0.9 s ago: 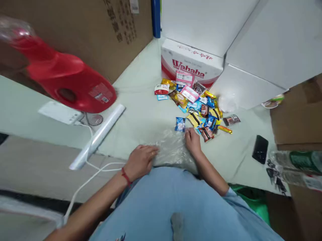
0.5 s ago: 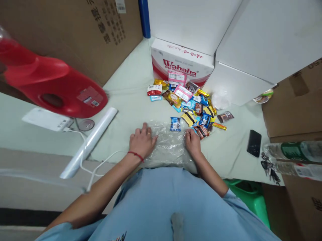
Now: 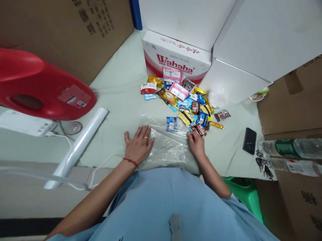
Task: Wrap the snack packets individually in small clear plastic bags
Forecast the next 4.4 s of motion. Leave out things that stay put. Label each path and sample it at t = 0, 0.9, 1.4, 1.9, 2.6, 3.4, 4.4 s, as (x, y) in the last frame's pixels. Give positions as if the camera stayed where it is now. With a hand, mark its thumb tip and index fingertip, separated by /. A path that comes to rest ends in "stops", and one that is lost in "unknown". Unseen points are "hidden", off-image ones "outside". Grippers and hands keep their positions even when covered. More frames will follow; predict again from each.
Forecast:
clear plastic wrap sheet: (169, 144) (165, 147) (167, 145) (166, 145) (162, 147) (164, 146) (156, 139)
brown snack packet: (198, 130) (169, 133) (167, 142) (167, 142) (167, 142) (167, 142) (162, 141)
brown snack packet: (195, 107) (195, 107) (195, 124) (183, 130) (164, 139) (166, 142) hidden
left hand: (153, 138)/(153, 127) (157, 147)/(156, 133) (150, 145)/(149, 131) (151, 145)/(149, 132) (150, 145)/(149, 132) (143, 165)/(148, 165) (140, 143)/(142, 137)
right hand: (189, 134)/(187, 135) (173, 135)/(168, 125) (193, 124)/(196, 122) unknown

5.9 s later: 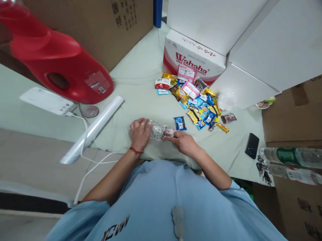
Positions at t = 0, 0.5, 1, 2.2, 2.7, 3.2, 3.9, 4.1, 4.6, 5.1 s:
clear plastic wrap sheet: (162, 133) (164, 133) (177, 134) hidden (219, 122) (234, 111) (238, 112) stops
brown snack packet: (169, 133) (170, 134) (175, 134) hidden (219, 122) (234, 111) (238, 112) stops
clear plastic wrap sheet: hidden hidden hidden hidden hidden hidden (230, 108) (229, 117) (184, 139) (182, 142)
left hand: (148, 123)/(148, 120) (160, 131)/(155, 126) (172, 136)/(178, 134) (155, 142)/(158, 141) (156, 144)/(157, 142) (155, 143)/(157, 141) (154, 144)/(157, 143) (162, 143)/(165, 142) (181, 131)/(176, 134) (179, 128)/(172, 136)
right hand: (174, 141)/(164, 137) (173, 142)/(164, 140) (176, 147)/(166, 142) (160, 131)/(164, 128) (226, 121)/(224, 116) (240, 109)/(237, 110) (237, 106)/(236, 107) (227, 122)/(229, 122) (199, 136)/(197, 137) (191, 141)/(187, 142)

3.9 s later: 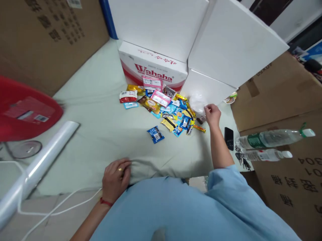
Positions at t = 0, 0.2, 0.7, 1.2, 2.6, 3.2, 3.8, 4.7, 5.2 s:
clear plastic wrap sheet: (200, 109) (200, 119) (161, 152) (158, 156) (169, 150) (153, 148) (132, 153) (145, 162) (149, 162)
left hand: (127, 167)/(131, 165) (135, 164)/(139, 162) (154, 145)/(150, 149) (150, 143)/(146, 153) (161, 152)/(154, 157) (125, 159)/(122, 162) (111, 153)/(105, 153) (113, 157)/(114, 160) (126, 164)/(132, 155)
right hand: (206, 107)/(206, 108) (199, 125)/(201, 124) (175, 145)/(174, 146) (168, 152)/(165, 154) (184, 140)/(185, 141) (183, 143)/(183, 143) (150, 171)/(140, 169) (163, 143)/(163, 144) (165, 145)/(166, 147)

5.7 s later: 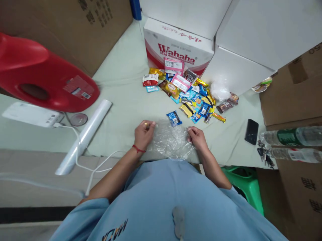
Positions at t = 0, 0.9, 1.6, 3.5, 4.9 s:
clear plastic wrap sheet: (170, 139) (169, 132) (169, 127) hidden hidden
left hand: (155, 123)/(155, 126) (157, 137)/(159, 132) (154, 126)/(152, 123) (157, 146)/(160, 146) (174, 130)/(172, 132)
right hand: (187, 129)/(187, 132) (185, 128)/(185, 132) (189, 140)/(188, 143) unknown

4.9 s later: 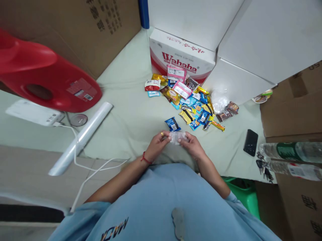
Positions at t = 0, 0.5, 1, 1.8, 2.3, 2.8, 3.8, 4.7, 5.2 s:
clear plastic wrap sheet: (177, 137) (179, 129) (171, 133) (171, 139) (164, 139) (166, 137) (172, 137) (178, 140) (184, 138)
left hand: (172, 137)/(169, 138) (170, 133)/(169, 140) (175, 138)/(171, 141) (163, 139)/(161, 143) (155, 135)/(152, 140) (155, 135)/(152, 138) (160, 135)/(155, 137) (169, 143)/(168, 135) (179, 137)/(176, 139)
right hand: (179, 139)/(180, 135) (185, 138)/(185, 138) (176, 141)/(176, 142) (182, 136)/(183, 138) (180, 138)/(182, 141) (176, 143)/(179, 147) (190, 133)/(187, 134) (197, 136)/(196, 139) (200, 136)/(195, 132)

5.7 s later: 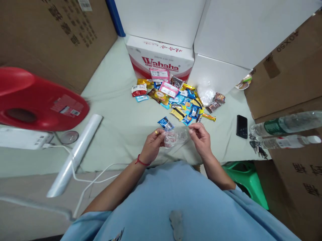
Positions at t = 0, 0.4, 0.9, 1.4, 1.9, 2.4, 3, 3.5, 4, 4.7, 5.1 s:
clear plastic wrap sheet: (175, 137) (168, 139) (174, 123) (171, 123) (164, 125) (166, 133) (169, 137) (163, 138) (160, 139) (172, 149) (163, 146)
left hand: (166, 133)/(164, 137) (163, 131)/(164, 134) (160, 134)/(160, 133) (163, 125)/(165, 130) (159, 131)/(157, 133) (157, 129)/(158, 132) (146, 119)/(147, 126) (150, 124)/(145, 126) (144, 131)/(128, 125) (161, 153)/(156, 127) (149, 141)/(137, 122)
right hand: (188, 130)/(187, 127) (181, 139)/(179, 138) (180, 125)/(181, 134) (190, 123)/(183, 125) (180, 127)/(179, 130) (177, 135)/(177, 135) (198, 119)/(195, 120) (173, 136)/(175, 137) (178, 139)/(181, 140) (178, 121)/(171, 116) (157, 131)/(155, 129)

